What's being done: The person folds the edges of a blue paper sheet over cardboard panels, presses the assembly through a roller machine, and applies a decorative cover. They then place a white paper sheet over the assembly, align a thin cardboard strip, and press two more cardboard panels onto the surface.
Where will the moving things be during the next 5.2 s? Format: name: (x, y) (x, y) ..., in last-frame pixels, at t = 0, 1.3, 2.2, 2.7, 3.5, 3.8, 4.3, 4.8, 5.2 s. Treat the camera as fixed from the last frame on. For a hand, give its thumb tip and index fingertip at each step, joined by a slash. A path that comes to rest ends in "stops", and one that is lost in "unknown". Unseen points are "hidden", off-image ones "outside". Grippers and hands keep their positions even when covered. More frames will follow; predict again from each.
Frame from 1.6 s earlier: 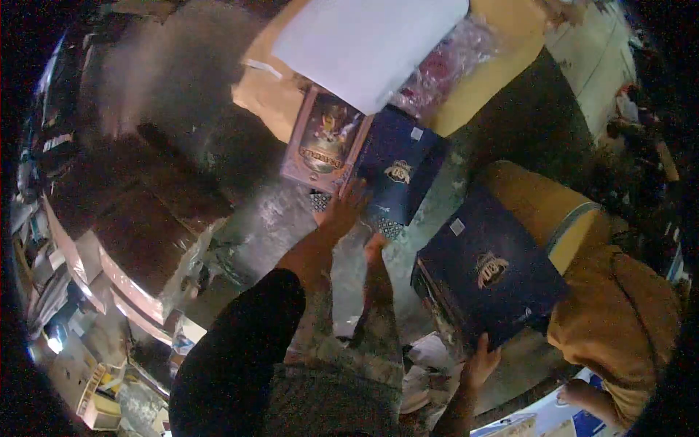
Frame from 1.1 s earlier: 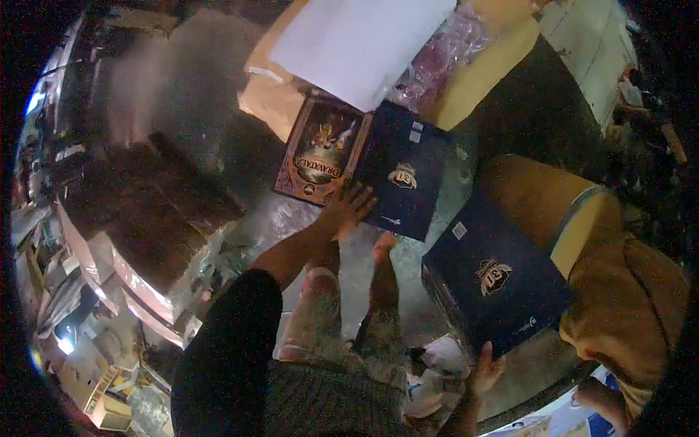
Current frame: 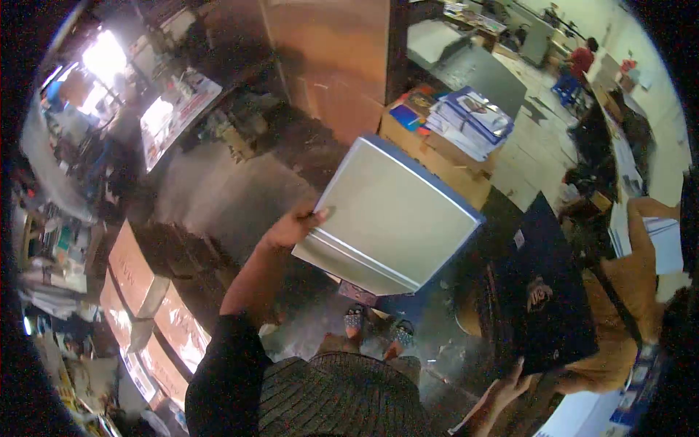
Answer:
blue printed hardcover case: (532, 293) (552, 274) (405, 279) (457, 226) (406, 137) (430, 136) (451, 183) (501, 202) (510, 205)
blue printed hardcover case: (384, 221) (276, 136) (381, 160) (385, 292) (414, 271) (388, 257) (315, 249) (334, 251) (335, 243)
left hand: (326, 210)/(332, 208) (234, 192)/(251, 172) (354, 217)/(368, 205) (406, 207)/(412, 211) (446, 340)/(458, 309) (368, 350)/(385, 327) (311, 283)/(304, 257) (314, 261)/(318, 246) (302, 249)/(310, 247)
right hand: (516, 360)/(525, 355) (522, 359)/(535, 351) (481, 345)/(468, 341) (472, 297)/(471, 289) (477, 271)/(465, 267) (448, 236)/(433, 233) (450, 241)/(452, 227) (515, 271)/(507, 259) (563, 280)/(554, 258)

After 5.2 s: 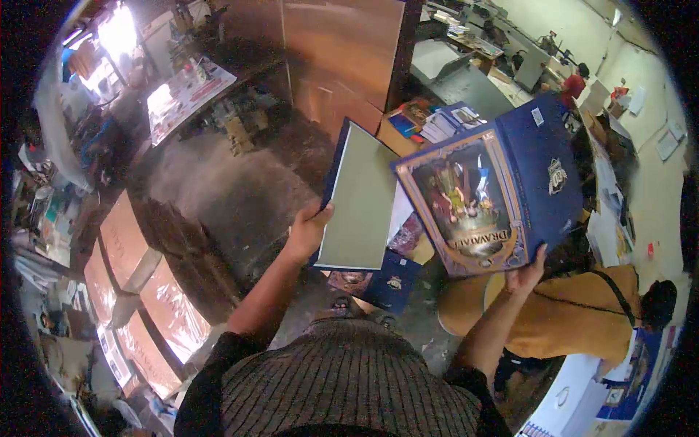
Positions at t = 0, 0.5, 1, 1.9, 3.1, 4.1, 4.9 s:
blue printed hardcover case: (497, 191) (378, 206) (361, 259) (378, 270) (365, 251) (365, 251) hidden
blue printed hardcover case: (358, 199) (351, 267) (330, 253) (388, 308) hidden hidden hidden
blue printed cover sheet with white back: (401, 210) (401, 210) (401, 210) (401, 210) (362, 160) (514, 380) (462, 422)
left hand: (329, 201)/(334, 203) (339, 203)/(355, 207) (340, 248)/(338, 249) (339, 267)/(335, 262) (291, 335)/(289, 331) (492, 311)/(492, 315) (502, 343)/(501, 348)
right hand: (546, 243)/(536, 230) (395, 270)/(399, 244) (360, 324)/(357, 301) (408, 288)/(409, 289) (369, 207)/(371, 209) outside outside

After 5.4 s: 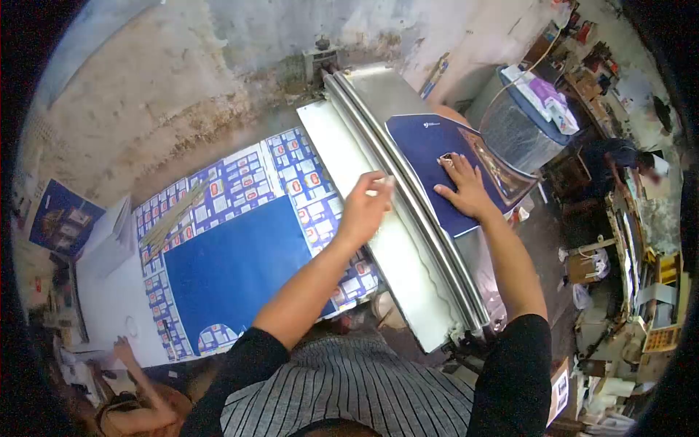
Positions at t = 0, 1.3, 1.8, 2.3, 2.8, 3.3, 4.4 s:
blue printed cover sheet with white back: (459, 169) (431, 181) (323, 235) (173, 288) (230, 283) (239, 297) (238, 297)
left hand: (390, 181)/(384, 174) (403, 220)/(376, 203) (282, 278)/(237, 242) (242, 312)/(254, 296) (176, 328)/(174, 319) (190, 340)/(167, 326) (197, 263)/(187, 249)
right hand: (436, 188)/(444, 160) (424, 176)/(419, 167) (249, 251)/(264, 233) (47, 336)/(35, 280) (298, 262)/(301, 245) (304, 270)/(310, 260) (306, 321)/(301, 311)

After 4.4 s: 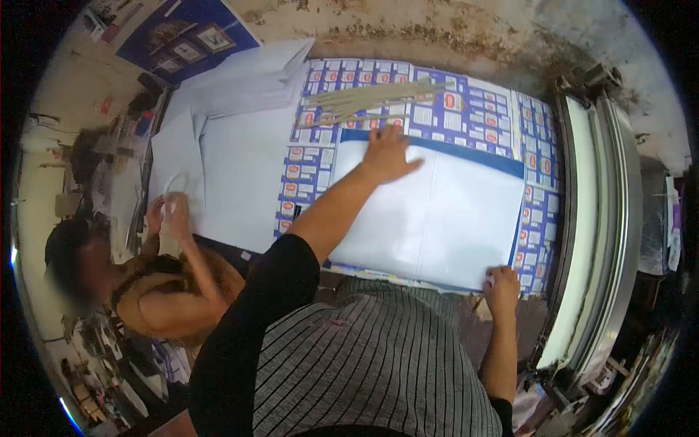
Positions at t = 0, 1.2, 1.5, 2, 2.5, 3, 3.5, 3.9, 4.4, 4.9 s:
thin cardboard strip: hidden hidden (444, 136) (444, 208) (429, 219) stops
left hand: (416, 160)/(406, 135) (336, 74)/(338, 71) (418, 171)/(411, 168) (420, 266)/(421, 235) (411, 267)/(417, 243) (413, 271)/(417, 232) stops
right hand: (488, 282)/(491, 271) (488, 285)/(493, 271) (494, 216)/(506, 192) (450, 171)/(465, 137) (432, 189)/(447, 154) stops

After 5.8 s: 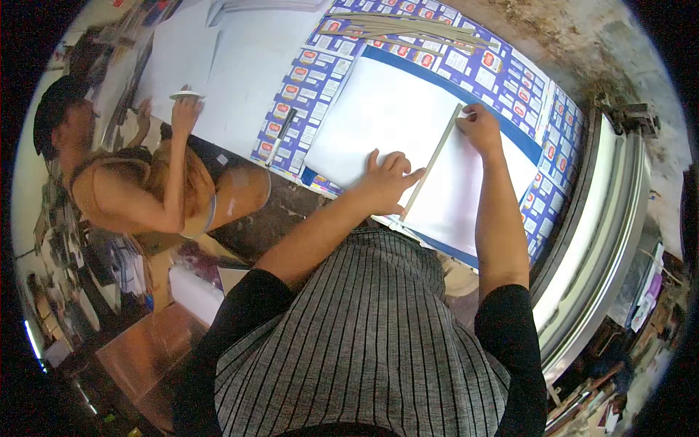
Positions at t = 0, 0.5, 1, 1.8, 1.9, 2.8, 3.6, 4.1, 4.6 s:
right hand: (458, 118)/(465, 109) (460, 117)/(462, 107) (456, 119)/(460, 110) (426, 186)/(439, 145) (427, 187)/(439, 145) (446, 156)/(450, 135) (448, 145)/(456, 123) (430, 185)/(440, 149) (429, 186)/(440, 150)

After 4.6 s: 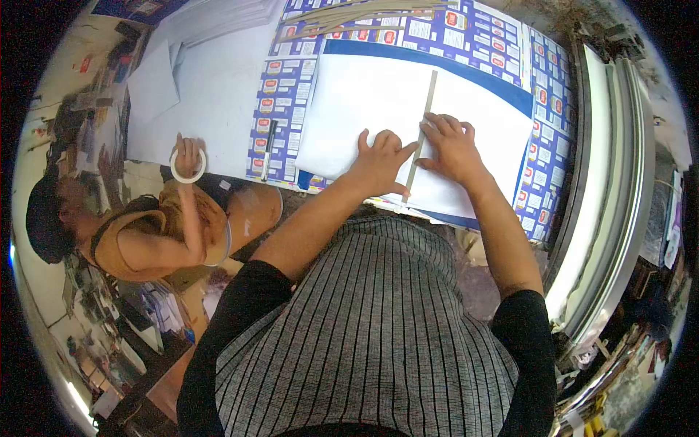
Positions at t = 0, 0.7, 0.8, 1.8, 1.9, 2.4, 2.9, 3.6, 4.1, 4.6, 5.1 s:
grey cardboard panel: hidden hidden hidden (470, 378) (468, 376) (470, 382) (469, 376) (486, 394) (464, 348) (253, 114) (254, 103)
grey cardboard panel: hidden hidden hidden hidden hidden hidden hidden hidden (483, 335) (538, 235) (538, 178)
left hand: (405, 193)/(415, 141) (413, 184)/(422, 141) (422, 167)/(429, 143) (378, 319)/(392, 304) (370, 318)/(376, 305) (390, 338)/(391, 324) (361, 323)/(359, 317) (410, 349)/(407, 338) (424, 339)/(427, 322) (225, 121)/(215, 109) (263, 104)/(239, 93)
right hand: (424, 161)/(424, 121) (424, 135)/(427, 118) (419, 127)/(433, 111) (465, 365)/(469, 374) (463, 363)/(469, 369) (472, 368)/(472, 372) (467, 365)/(466, 367) (480, 406)/(484, 405) (469, 367)/(468, 364) (550, 286)/(570, 277) (566, 209)/(576, 196)

